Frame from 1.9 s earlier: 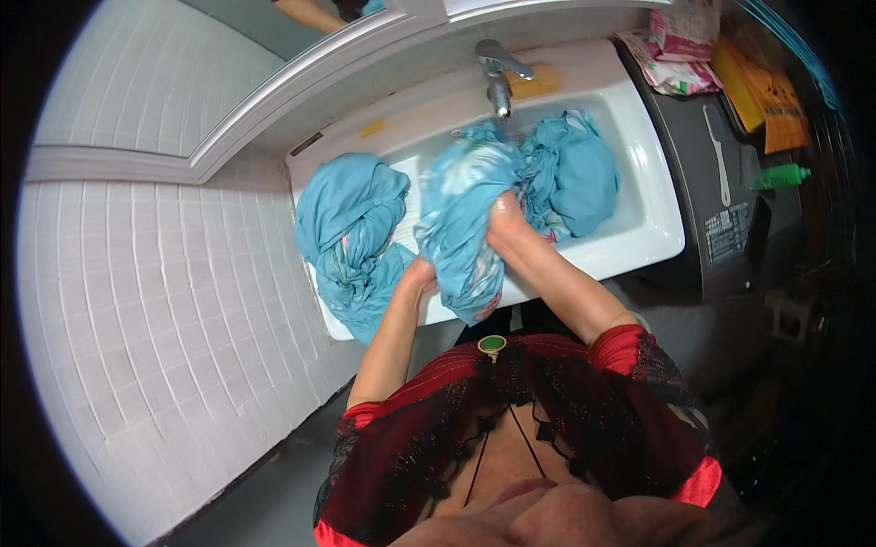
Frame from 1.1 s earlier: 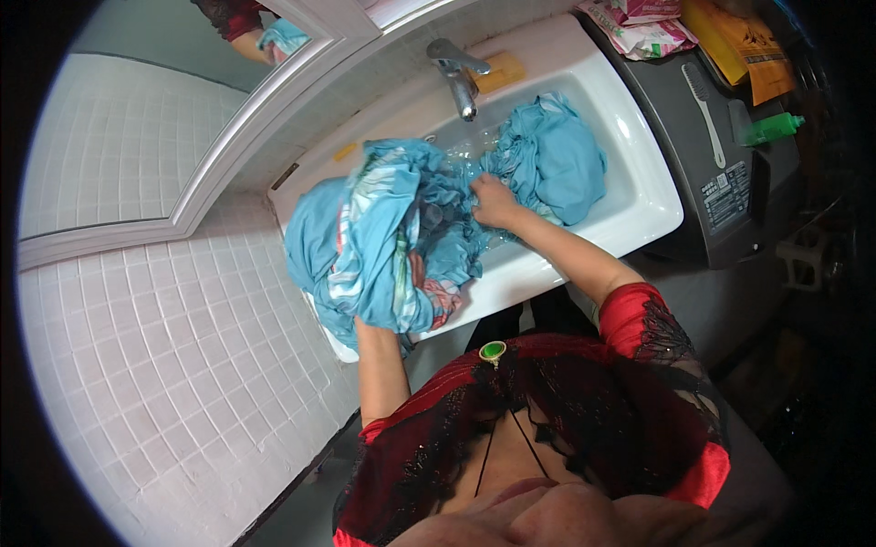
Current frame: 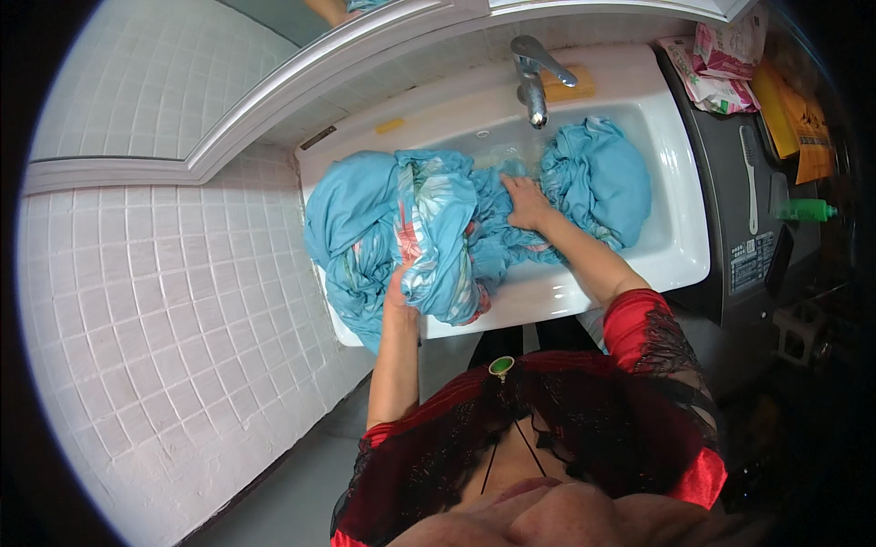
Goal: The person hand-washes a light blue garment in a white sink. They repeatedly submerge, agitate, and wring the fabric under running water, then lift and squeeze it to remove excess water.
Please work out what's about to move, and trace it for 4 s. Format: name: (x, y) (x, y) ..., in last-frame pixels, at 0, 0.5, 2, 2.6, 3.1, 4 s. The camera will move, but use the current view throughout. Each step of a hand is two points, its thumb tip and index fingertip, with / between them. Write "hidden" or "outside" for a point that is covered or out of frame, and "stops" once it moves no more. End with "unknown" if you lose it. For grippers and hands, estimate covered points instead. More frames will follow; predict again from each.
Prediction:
light blue floral garment: (479, 226) (478, 218) (526, 215) (524, 219) (531, 213) (554, 200)
left hand: (414, 256)/(427, 246) (425, 228)/(432, 212) (535, 280)/(537, 258) (540, 289)/(536, 271) (486, 230)/(469, 216) (519, 229)/(504, 207)
right hand: (512, 212)/(503, 176) (515, 238)/(519, 225) (497, 167)/(504, 168) (492, 157)/(531, 134) (517, 159)/(520, 146) (479, 191)/(478, 166)

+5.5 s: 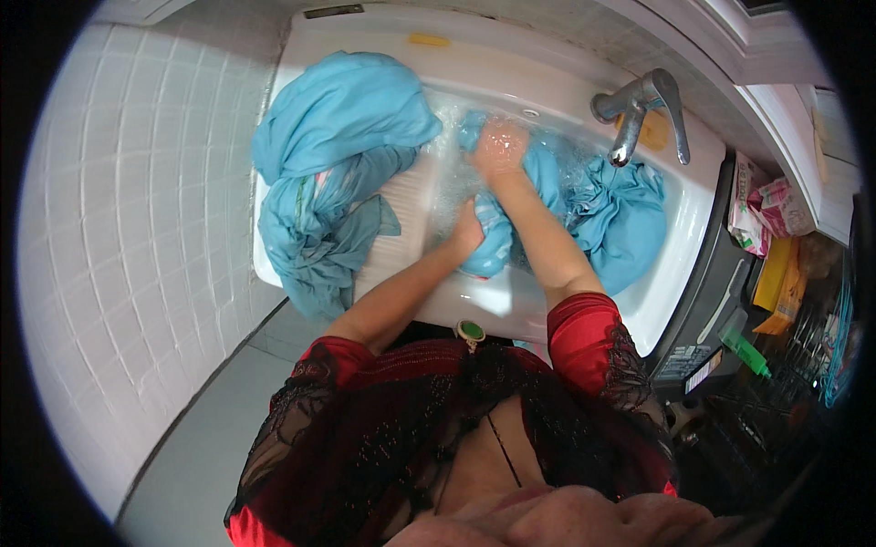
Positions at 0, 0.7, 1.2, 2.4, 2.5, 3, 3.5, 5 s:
light blue floral garment: (550, 202) (550, 205) (554, 206) (560, 201) (558, 202) (532, 205) (524, 215) (507, 216)
left hand: (489, 206)/(484, 184) (476, 190)/(478, 172) (478, 185)/(486, 180) (476, 199)/(479, 192) (474, 196)/(478, 192) (488, 213)/(498, 207) (430, 200)/(493, 191) (474, 238)/(504, 253)
right hand: (475, 147)/(492, 122) (489, 253)/(497, 212) (479, 170)/(495, 149) (485, 206)/(496, 175) (480, 187)/(495, 162) (522, 108)/(515, 111) (534, 211)/(514, 195) (489, 125)/(550, 123)

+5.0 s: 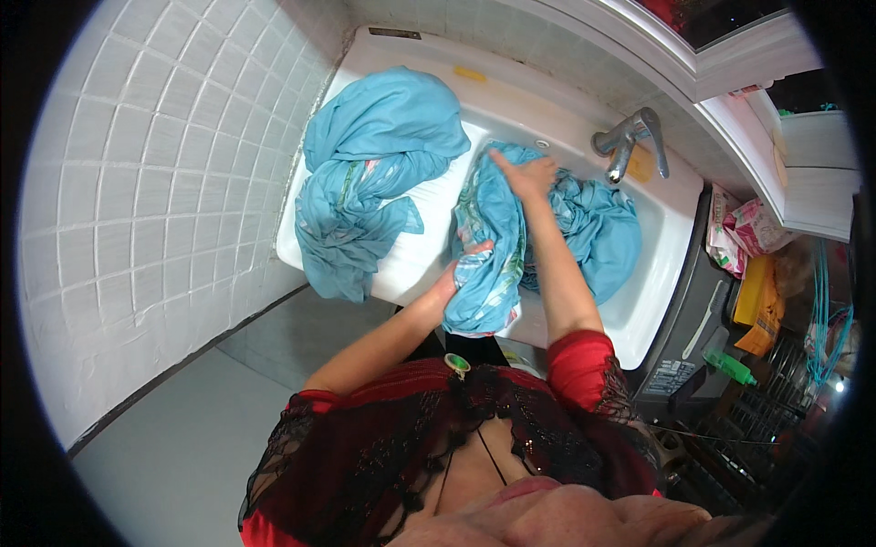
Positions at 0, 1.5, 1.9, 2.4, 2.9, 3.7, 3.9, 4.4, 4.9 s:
light blue floral garment: (513, 232) (520, 225) (522, 224) (554, 221) (557, 217) (555, 224) (558, 220) (561, 224) (538, 215)
left hand: (489, 242)/(511, 260) (493, 213)/(485, 213) (529, 259)/(489, 200) (484, 216)/(486, 203) (490, 219)/(487, 215) (478, 204)/(486, 202) (478, 216)/(482, 220) (480, 214)/(477, 218) (474, 194)/(457, 185)
right hand: (502, 156)/(554, 159) (485, 164)/(503, 155) (484, 169)/(492, 161) (489, 242)/(506, 210) (480, 188)/(497, 166) (499, 251)/(504, 218) (501, 229)/(505, 205) (486, 176)/(500, 174) (556, 303)/(563, 290)

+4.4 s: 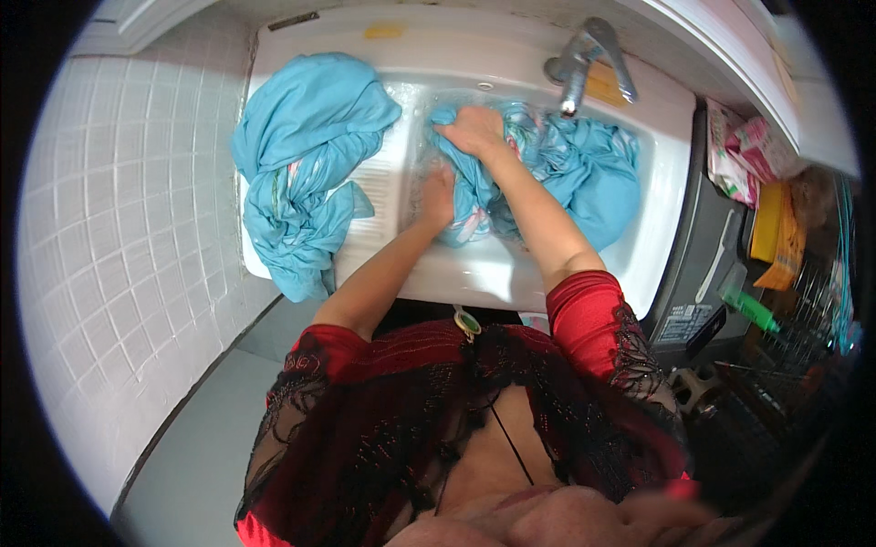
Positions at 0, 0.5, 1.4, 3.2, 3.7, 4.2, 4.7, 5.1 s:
light blue floral garment: (537, 167) (511, 161) (492, 217) (543, 231) (533, 265) (535, 217) (624, 245) (629, 241)
left hand: (446, 174)/(446, 177) (432, 155)/(416, 148) (350, 142)/(388, 122) (537, 269)/(549, 229) (510, 203)/(551, 158) (470, 285)/(494, 236) (501, 247)/(489, 173) (577, 248)/(596, 179)
right hand: (439, 134)/(457, 126) (539, 259)/(546, 243) (483, 274)/(516, 215) (470, 281)/(521, 213) (474, 283)/(541, 220) (616, 230)/(628, 196) (755, 268)/(782, 230) (721, 310)/(749, 253)

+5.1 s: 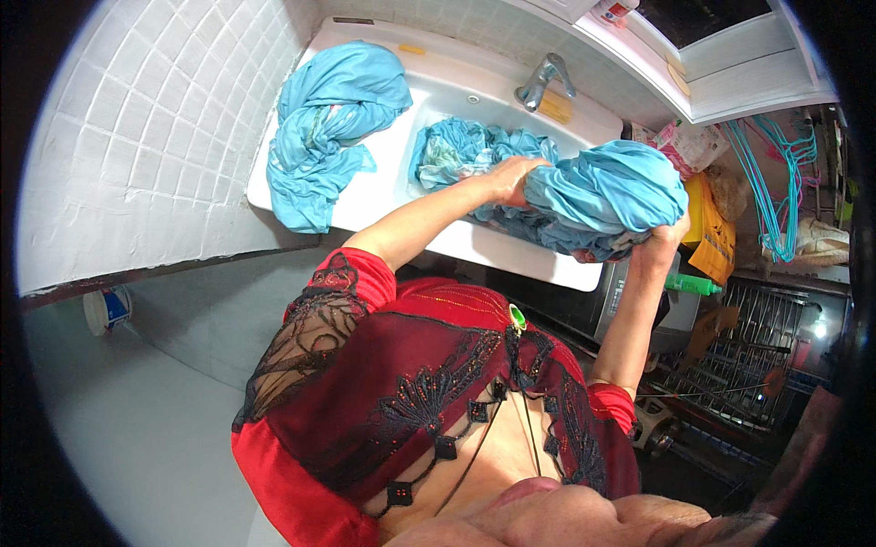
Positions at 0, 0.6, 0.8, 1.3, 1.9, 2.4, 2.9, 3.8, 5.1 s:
light blue floral garment: (575, 189) (450, 167) (443, 167) (417, 183) (438, 160) (457, 173) (460, 192) (491, 183) (490, 174)
left hand: (534, 215)/(547, 163) (391, 203)/(380, 152) (370, 213)/(354, 164) (379, 195)/(371, 154) (393, 164)/(385, 134) (423, 166)/(421, 180) (453, 176)/(439, 194) (431, 185)/(429, 186) (428, 172)/(416, 155)
right hand: (651, 203)/(661, 170) (484, 163)/(481, 146) (446, 123)/(430, 117) (492, 167)/(502, 170) (486, 187)/(472, 166) (489, 127)/(502, 132) (442, 145)/(473, 127) (447, 179)/(448, 151) (455, 204)/(459, 167)

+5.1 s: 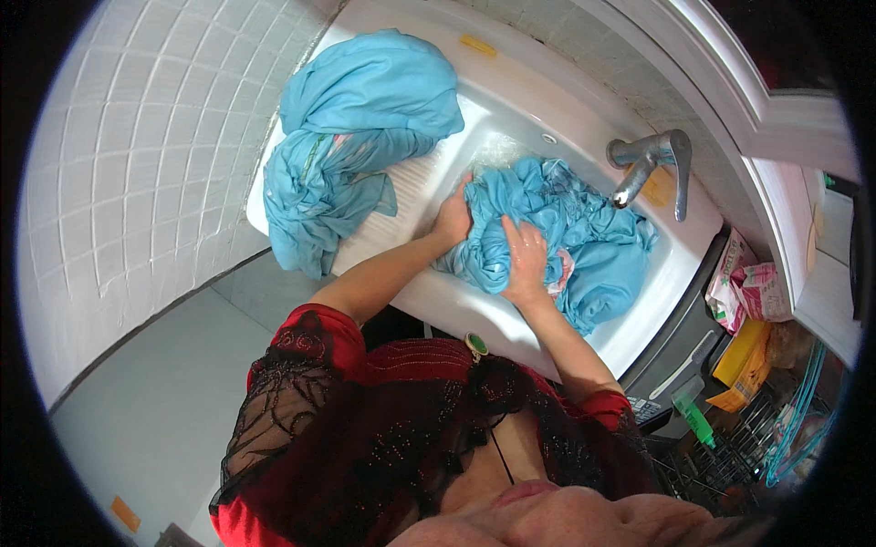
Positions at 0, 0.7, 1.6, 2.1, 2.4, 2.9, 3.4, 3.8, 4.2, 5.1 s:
light blue floral garment: (545, 230) (529, 227) (542, 243) (557, 232) (539, 238) (532, 233) (549, 245) (553, 238) (534, 240) (556, 249)
left hand: (475, 198)/(467, 170) (478, 213)/(467, 191) (503, 206)/(501, 186) (496, 203)/(493, 187) (510, 168)/(500, 163) (518, 137)/(498, 138) (486, 217)/(486, 202) (495, 204)/(487, 203) (512, 162)/(509, 157) (492, 225)/(483, 225)
right hand: (488, 261)/(506, 220) (508, 158)/(513, 144) (520, 220)/(525, 195) (509, 209)/(526, 191) (526, 185)/(539, 173) (530, 163)/(541, 156) (501, 232)/(501, 208) (499, 221)/(504, 209) (520, 177)/(527, 176) (500, 232)/(503, 214)

